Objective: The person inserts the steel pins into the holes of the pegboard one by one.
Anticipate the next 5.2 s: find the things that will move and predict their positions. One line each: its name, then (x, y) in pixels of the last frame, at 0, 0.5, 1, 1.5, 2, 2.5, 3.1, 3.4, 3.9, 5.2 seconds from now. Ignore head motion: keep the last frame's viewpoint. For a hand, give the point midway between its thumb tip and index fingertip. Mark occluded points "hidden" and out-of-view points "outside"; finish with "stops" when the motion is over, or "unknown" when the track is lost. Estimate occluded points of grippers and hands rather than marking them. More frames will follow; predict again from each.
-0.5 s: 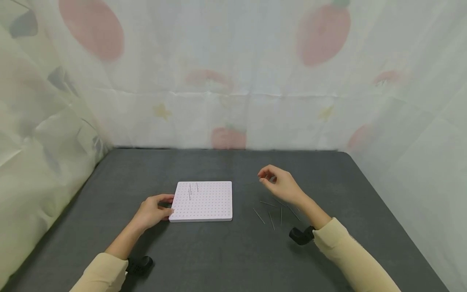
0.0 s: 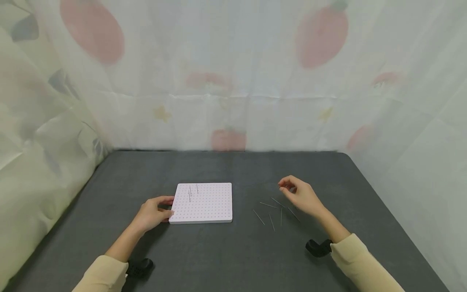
thin steel pin: hidden (294, 205) (294, 205) (294, 205) (293, 202) (292, 202) (291, 203) (292, 201) (288, 192) (259, 184)
right hand: (275, 189) (289, 197) (288, 203) (288, 204) (289, 204) (290, 205) (290, 205) (291, 203) (286, 193) (255, 184)

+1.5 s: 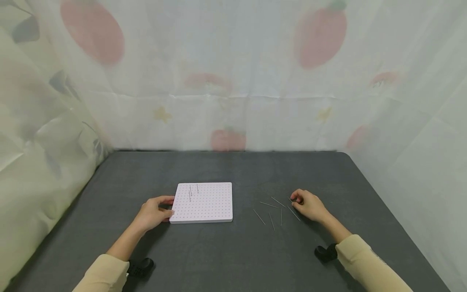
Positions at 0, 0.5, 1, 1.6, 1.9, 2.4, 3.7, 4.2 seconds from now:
thin steel pin: (294, 204) (293, 202) (292, 202) (291, 202) (292, 200) (288, 192) (259, 184) (245, 182)
right hand: (288, 204) (289, 203) (290, 204) (290, 204) (290, 202) (286, 192) (255, 183) (242, 182)

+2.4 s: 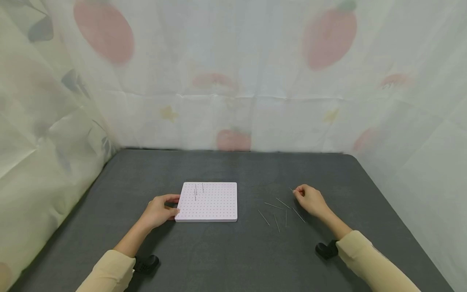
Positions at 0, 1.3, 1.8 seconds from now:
thin steel pin: (293, 193) (264, 184) (250, 182)
right hand: (291, 193) (259, 184) (247, 183)

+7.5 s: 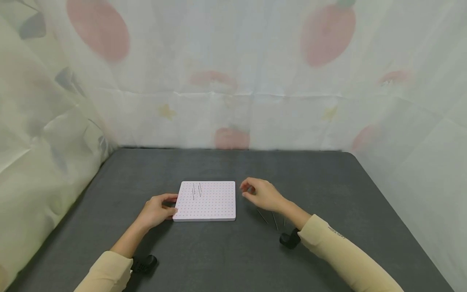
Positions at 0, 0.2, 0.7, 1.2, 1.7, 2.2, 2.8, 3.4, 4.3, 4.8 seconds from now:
thin steel pin: hidden hidden (296, 213) (296, 213) (296, 213) (296, 211) (296, 210) (295, 209) (296, 212) (293, 202)

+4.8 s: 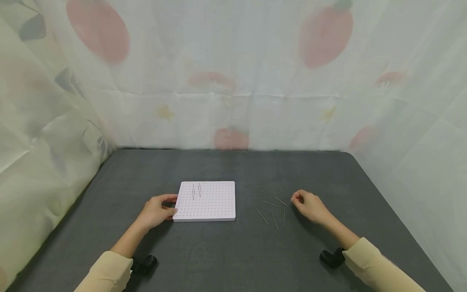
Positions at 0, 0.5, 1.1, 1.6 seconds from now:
thin steel pin: (292, 202) (279, 196) (260, 192) (247, 191)
right hand: (288, 201) (275, 195) (256, 192) (244, 191)

